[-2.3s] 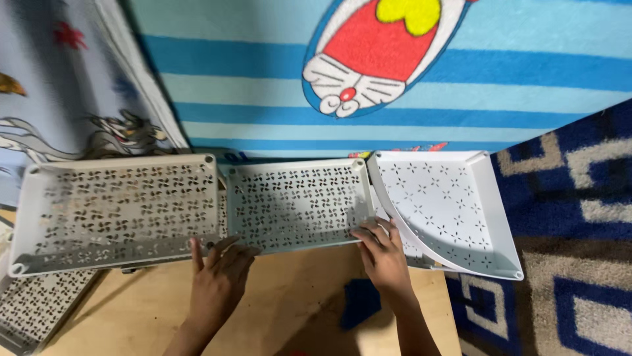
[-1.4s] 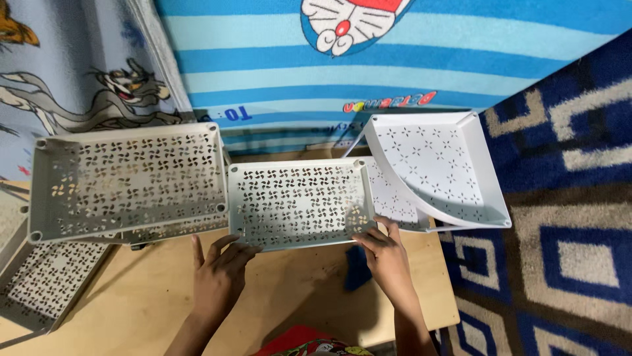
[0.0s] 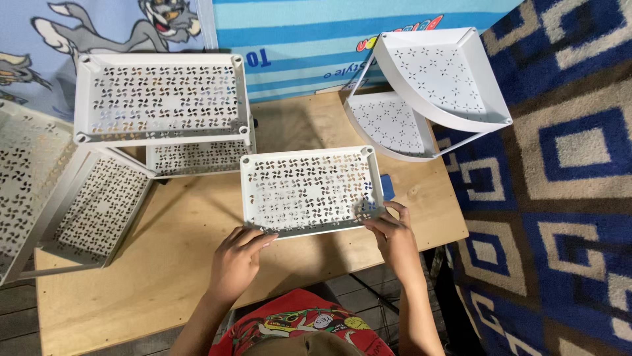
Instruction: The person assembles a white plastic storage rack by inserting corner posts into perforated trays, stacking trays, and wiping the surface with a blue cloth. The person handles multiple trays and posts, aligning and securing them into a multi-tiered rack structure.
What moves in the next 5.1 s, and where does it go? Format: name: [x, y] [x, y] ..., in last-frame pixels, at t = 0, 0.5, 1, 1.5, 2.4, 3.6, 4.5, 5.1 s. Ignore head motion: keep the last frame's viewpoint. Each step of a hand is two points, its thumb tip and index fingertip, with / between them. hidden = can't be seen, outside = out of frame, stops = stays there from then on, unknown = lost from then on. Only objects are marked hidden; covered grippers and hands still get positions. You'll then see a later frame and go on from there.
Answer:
white perforated rectangular tray: [312, 191] [284, 204] [275, 213] [270, 226] [270, 226] [270, 210] [280, 213] [272, 212]
white wheeled two-tier rack: [166, 111] [166, 111] [166, 111] [168, 119] [182, 112] stops
left hand: [257, 248]/[273, 236] [225, 271]/[240, 257] [216, 274]/[222, 262] [133, 174]/[126, 157] [141, 147]/[144, 136] [204, 262]/[217, 250] [208, 259]/[222, 245] [208, 236]/[192, 215]
right hand: [372, 228]/[367, 223] [345, 241]/[339, 236] [329, 244]/[324, 227] [239, 173]/[229, 153] [248, 137]/[237, 126] [228, 276]/[215, 260] [231, 276]/[219, 268] [348, 241]/[357, 228]

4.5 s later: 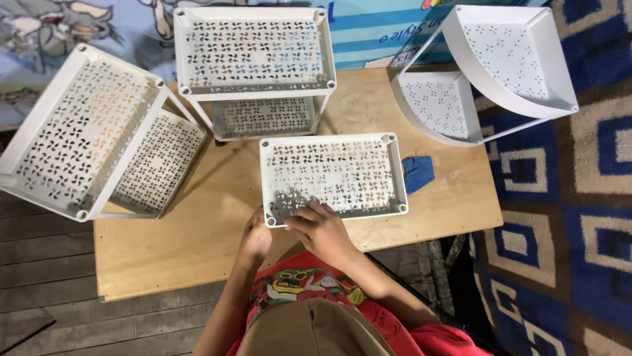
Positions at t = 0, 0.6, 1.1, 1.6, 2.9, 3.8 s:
left hand: [261, 215]/[273, 204] [273, 190]/[257, 168] [337, 213]/[338, 184] [342, 211]/[381, 197] [248, 152]/[262, 156] [255, 160]/[250, 145]
right hand: [296, 229]/[287, 221] [411, 208]/[421, 196] [408, 204]/[402, 182] [407, 201]/[398, 179] [311, 149]/[305, 128] [347, 139]/[340, 120]

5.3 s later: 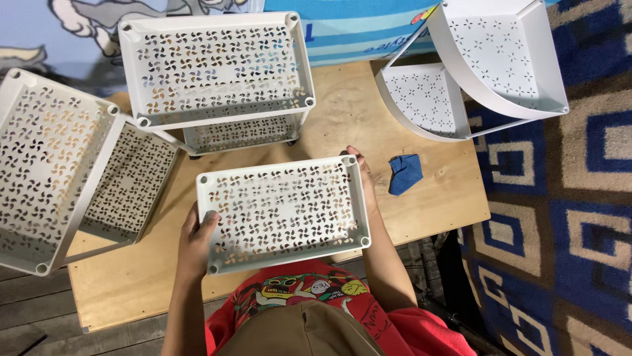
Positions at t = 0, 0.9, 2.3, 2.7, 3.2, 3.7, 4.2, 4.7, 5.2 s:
white perforated rectangular tray: [284, 212] [269, 208] [365, 192] [415, 170] [370, 175] [358, 173] stops
left hand: [215, 214]/[215, 197] [196, 219]/[194, 201] [335, 212]/[294, 176] [417, 236]/[422, 212] [382, 222]/[386, 216] [364, 223]/[367, 221] [364, 225]/[368, 216] [320, 238]/[316, 222] [315, 226]/[305, 194]
right hand: [363, 156]/[347, 148] [340, 147]/[319, 144] [447, 207]/[436, 207] [467, 208]/[458, 206] [414, 202]/[408, 199] [395, 202]/[393, 202] [394, 203]/[399, 196] [339, 218]/[343, 197] [317, 210]/[313, 210]

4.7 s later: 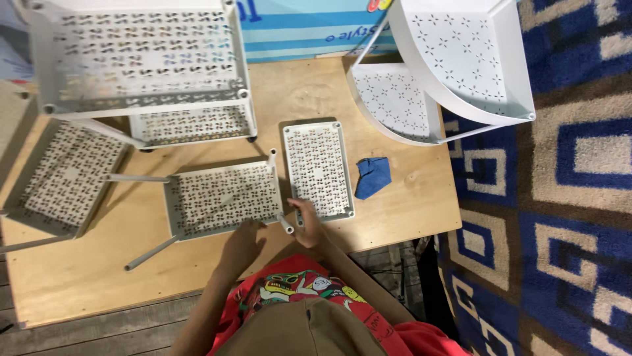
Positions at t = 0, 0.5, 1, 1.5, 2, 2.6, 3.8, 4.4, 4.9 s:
white plastic corner post: [285, 224] [283, 224] [284, 220] [279, 216] [272, 214] [306, 174] [285, 161] stops
white plastic corner post: [272, 159] [272, 159] [272, 159] [272, 159] [272, 159] [272, 159] [281, 169] stops
left hand: [267, 242]/[264, 225] [267, 228]/[257, 195] [264, 228]/[259, 196] [265, 229]/[259, 197] [266, 228]/[257, 196] [283, 217]/[277, 195] [287, 214]/[281, 190] [270, 228]/[259, 186] [270, 227]/[260, 185]
right hand: [286, 222]/[290, 200] [266, 213]/[262, 212] [271, 203]/[269, 216] [266, 208]/[267, 219] [263, 206]/[263, 214] [312, 197]/[314, 194] [275, 178]/[281, 161] [263, 165]/[260, 168] [265, 156]/[264, 172]

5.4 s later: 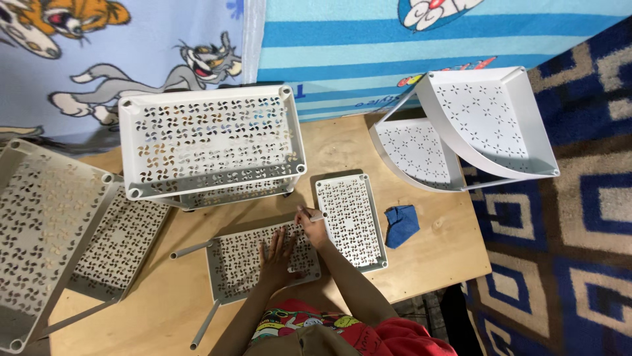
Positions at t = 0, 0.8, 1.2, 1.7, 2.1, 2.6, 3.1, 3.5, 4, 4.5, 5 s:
white plastic corner post: [316, 218] [310, 221] [315, 225] [324, 226] [345, 214] [333, 229] stops
left hand: [305, 278]/[293, 235] [305, 279]/[292, 237] [304, 281]/[294, 238] [303, 280]/[294, 239] [303, 266]/[295, 237] [330, 262]/[328, 241] [333, 261]/[328, 239] [300, 280]/[302, 268] [205, 316]/[205, 314] [198, 283]/[190, 262] [216, 275]/[201, 246]
right hand: [299, 207]/[297, 224] [293, 213]/[294, 224] [305, 214]/[303, 221] [307, 233]/[308, 231] [335, 249]/[344, 247] [339, 262]/[347, 255] [338, 268]/[345, 258] [320, 265]/[318, 259] [249, 302]/[247, 294] [208, 317]/[209, 289] [212, 303]/[211, 301]

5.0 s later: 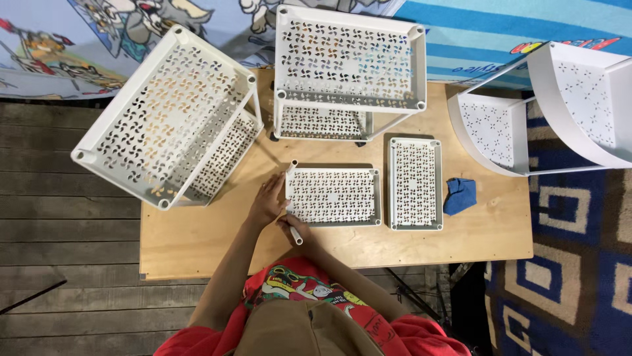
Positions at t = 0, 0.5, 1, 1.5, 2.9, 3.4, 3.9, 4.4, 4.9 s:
white plastic corner post: [293, 232] [296, 232] [296, 227] [295, 234] [324, 220] [344, 219] [378, 204] [424, 190] [412, 177]
left hand: [289, 201]/[280, 173] [288, 204]/[284, 176] [286, 205]/[283, 176] [286, 205]/[283, 176] [291, 206]/[282, 199] [287, 205]/[282, 200] [323, 209]/[318, 190] [394, 219]/[401, 198] [397, 210]/[397, 193]
right hand: [282, 225]/[280, 224] [282, 218]/[280, 221] [278, 218]/[281, 227] [279, 221]/[280, 223] [305, 216]/[304, 225] [323, 217]/[321, 227] [360, 222]/[361, 222] [410, 217]/[407, 214] [400, 209]/[404, 200]

